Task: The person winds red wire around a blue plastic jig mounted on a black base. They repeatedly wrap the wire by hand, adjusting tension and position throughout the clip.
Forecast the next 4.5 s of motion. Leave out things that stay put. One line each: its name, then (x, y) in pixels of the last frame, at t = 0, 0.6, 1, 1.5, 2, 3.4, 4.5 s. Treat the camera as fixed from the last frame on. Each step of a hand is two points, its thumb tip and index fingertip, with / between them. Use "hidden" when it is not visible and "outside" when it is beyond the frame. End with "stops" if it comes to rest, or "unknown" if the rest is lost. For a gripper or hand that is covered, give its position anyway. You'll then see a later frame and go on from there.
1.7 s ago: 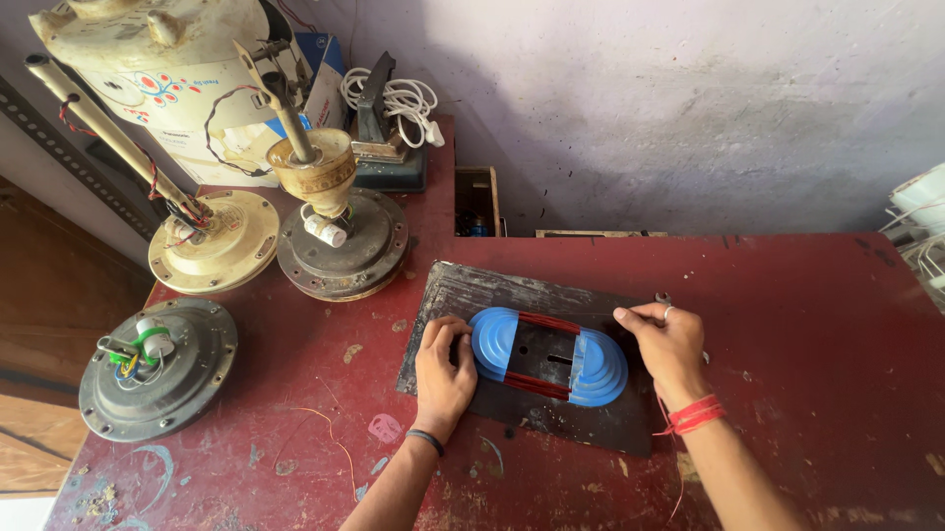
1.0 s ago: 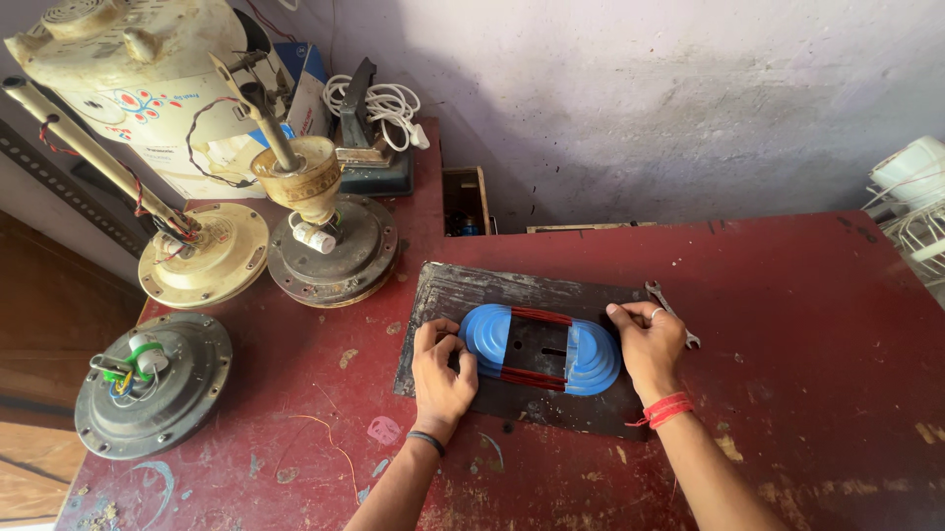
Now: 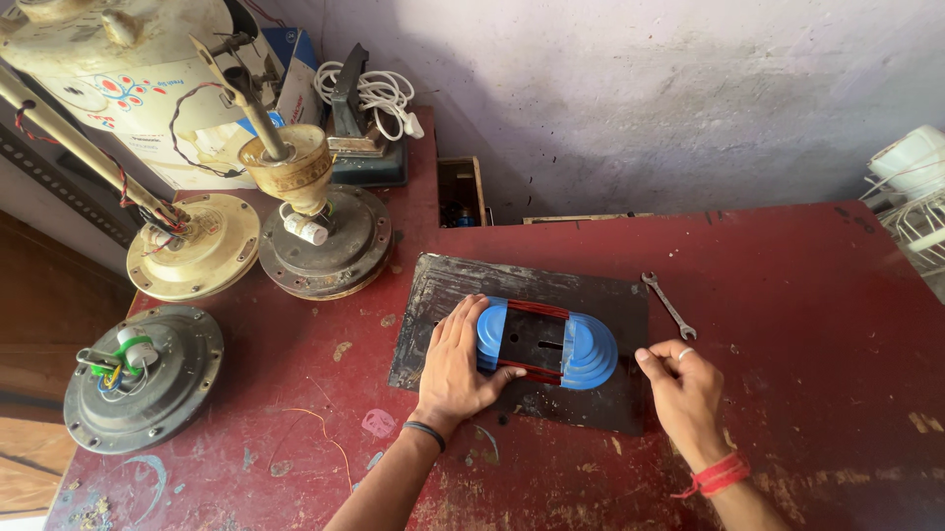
blue plastic winding jig on black base: (532, 342) (530, 333) (536, 324) (534, 326) (524, 331) (526, 328) (524, 322)
thin red wire: (534, 373) (533, 361) (543, 355) (541, 354) (531, 361) (580, 424) (584, 371)
left hand: (524, 372)/(481, 298) (492, 377)/(476, 293) (505, 373)/(482, 297) (513, 383)/(479, 298) (520, 389)/(472, 301) (486, 372)/(474, 306) (450, 330)/(451, 313)
right hand: (641, 351)/(644, 356) (606, 350)/(609, 336) (603, 340)/(610, 321) (541, 396)/(551, 374) (474, 440)/(495, 399) (627, 453)/(607, 467) (526, 236)/(539, 230)

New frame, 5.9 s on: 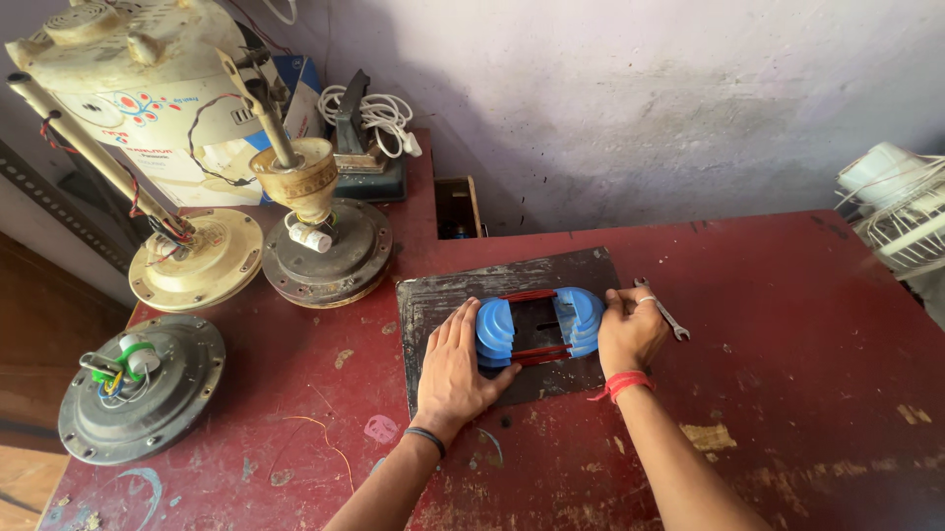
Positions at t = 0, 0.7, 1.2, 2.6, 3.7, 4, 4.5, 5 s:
thin red wire: (542, 354) (541, 357) (543, 357) (546, 355) (611, 305) (589, 281) (540, 358) (541, 358)
left hand: (517, 368)/(472, 299) (515, 370)/(471, 298) (517, 369)/(470, 298) (496, 365)/(472, 306) (463, 348)/(472, 308) (460, 335)/(466, 308) (458, 329)/(458, 317) (458, 328)/(461, 319)
right hand: (612, 290)/(617, 297) (599, 354)/(601, 342) (545, 386)/(549, 370) (554, 447)/(535, 460) (660, 313)/(650, 317) (624, 276)/(628, 271) (595, 243)/(607, 245) (594, 259)/(608, 263)

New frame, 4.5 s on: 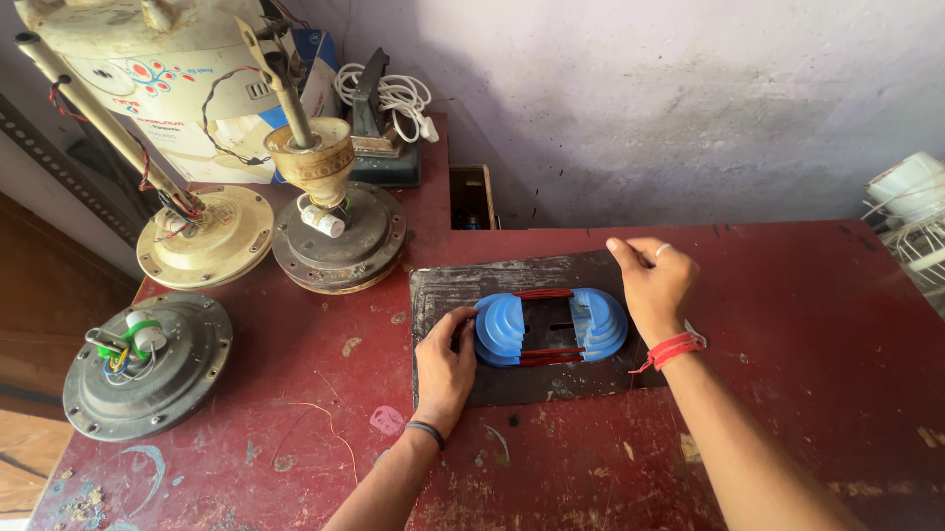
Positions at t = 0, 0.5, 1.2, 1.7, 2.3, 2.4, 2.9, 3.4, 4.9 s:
left hand: (469, 323)/(469, 310) (469, 322)/(472, 312) (531, 365)/(489, 290) (530, 358)/(490, 290) (531, 357)/(493, 290) (530, 359)/(494, 290) (533, 357)/(495, 290) (530, 356)/(492, 291) (499, 360)/(486, 296)
right hand: (613, 240)/(626, 242) (610, 256)/(624, 261) (636, 300)/(639, 311) (623, 338)/(621, 333) (616, 345)/(619, 331) (616, 345)/(620, 330) (617, 345)/(622, 332) (579, 367)/(589, 347) (619, 344)/(599, 354)

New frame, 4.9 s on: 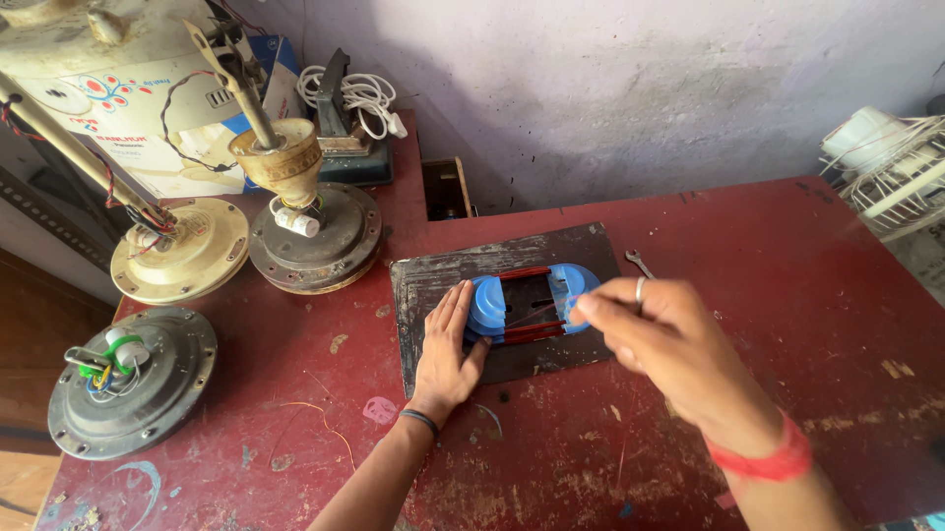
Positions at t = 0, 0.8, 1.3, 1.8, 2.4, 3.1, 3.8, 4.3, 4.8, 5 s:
thin red wire: (543, 329) (515, 230) (532, 336) (535, 338) (535, 340) (533, 336) (534, 339) (531, 341) (510, 407) (512, 409)
left hand: (483, 343)/(465, 282) (454, 318)/(457, 291) (451, 305)/(447, 299) (454, 303)/(448, 308) (504, 345)/(473, 276) (507, 342)/(469, 277) (508, 346)/(469, 278) (534, 361)/(465, 282) (500, 347)/(467, 286) (499, 348)/(466, 287)
right hand: (592, 310)/(574, 322) (529, 219)/(533, 212) (539, 246)/(562, 251) (547, 251)/(569, 252) (574, 248)/(582, 244) (599, 271)/(599, 271) (568, 353)/(572, 339) (490, 401)/(499, 372) (516, 426)/(505, 445) (529, 439)/(521, 455)

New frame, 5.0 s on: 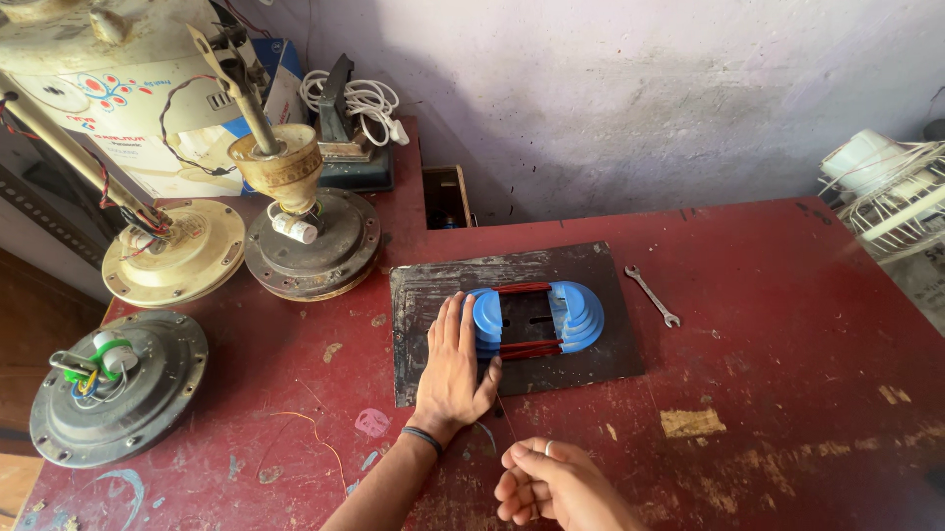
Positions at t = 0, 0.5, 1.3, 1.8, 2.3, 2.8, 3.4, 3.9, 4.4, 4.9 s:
thin red wire: (508, 422) (562, 381) (518, 260) (531, 352) stops
left hand: (497, 360)/(466, 298) (478, 361)/(465, 297) (454, 341)/(456, 301) (449, 319)/(451, 308) (485, 356)/(461, 290) (504, 352)/(462, 291) (503, 352)/(462, 293) (505, 350)/(462, 293) (517, 373)/(464, 292) (526, 366)/(461, 295)
right hand: (526, 453)/(517, 468) (593, 414)/(574, 438) (534, 248)/(545, 238) (530, 246)/(554, 248) (549, 259)/(561, 261) (592, 288)/(598, 291) (604, 308)/(603, 305) (587, 356)/(589, 346) (525, 379)/(538, 361) (476, 410)/(501, 370)

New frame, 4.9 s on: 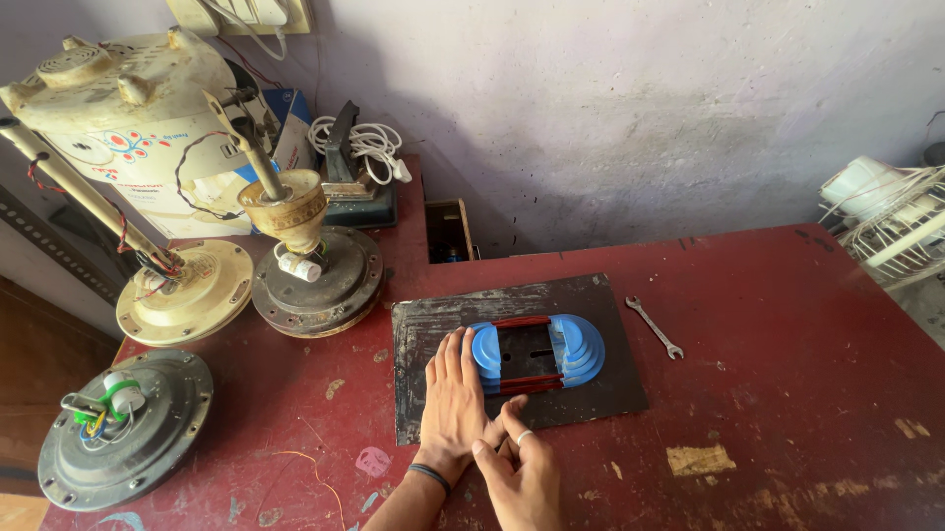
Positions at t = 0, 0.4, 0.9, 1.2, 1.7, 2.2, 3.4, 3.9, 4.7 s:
thin red wire: (530, 383) (531, 382) (531, 383) (513, 456) (528, 380) (500, 313) (536, 385) stops
left hand: (527, 399)/(461, 328) (524, 397)/(462, 328) (501, 390)/(464, 328) (492, 392)/(465, 329) (470, 390)/(464, 332) (452, 367)/(454, 335) (498, 391)/(464, 322) (506, 389)/(464, 323) (505, 387)/(460, 323)
right hand: (478, 445)/(504, 402) (472, 451)/(503, 403) (477, 466)/(495, 424) (521, 488)/(511, 511) (554, 386)/(548, 392) (518, 305)/(519, 295) (559, 308)/(568, 310) (589, 321)/(592, 329) (600, 371)/(602, 371)

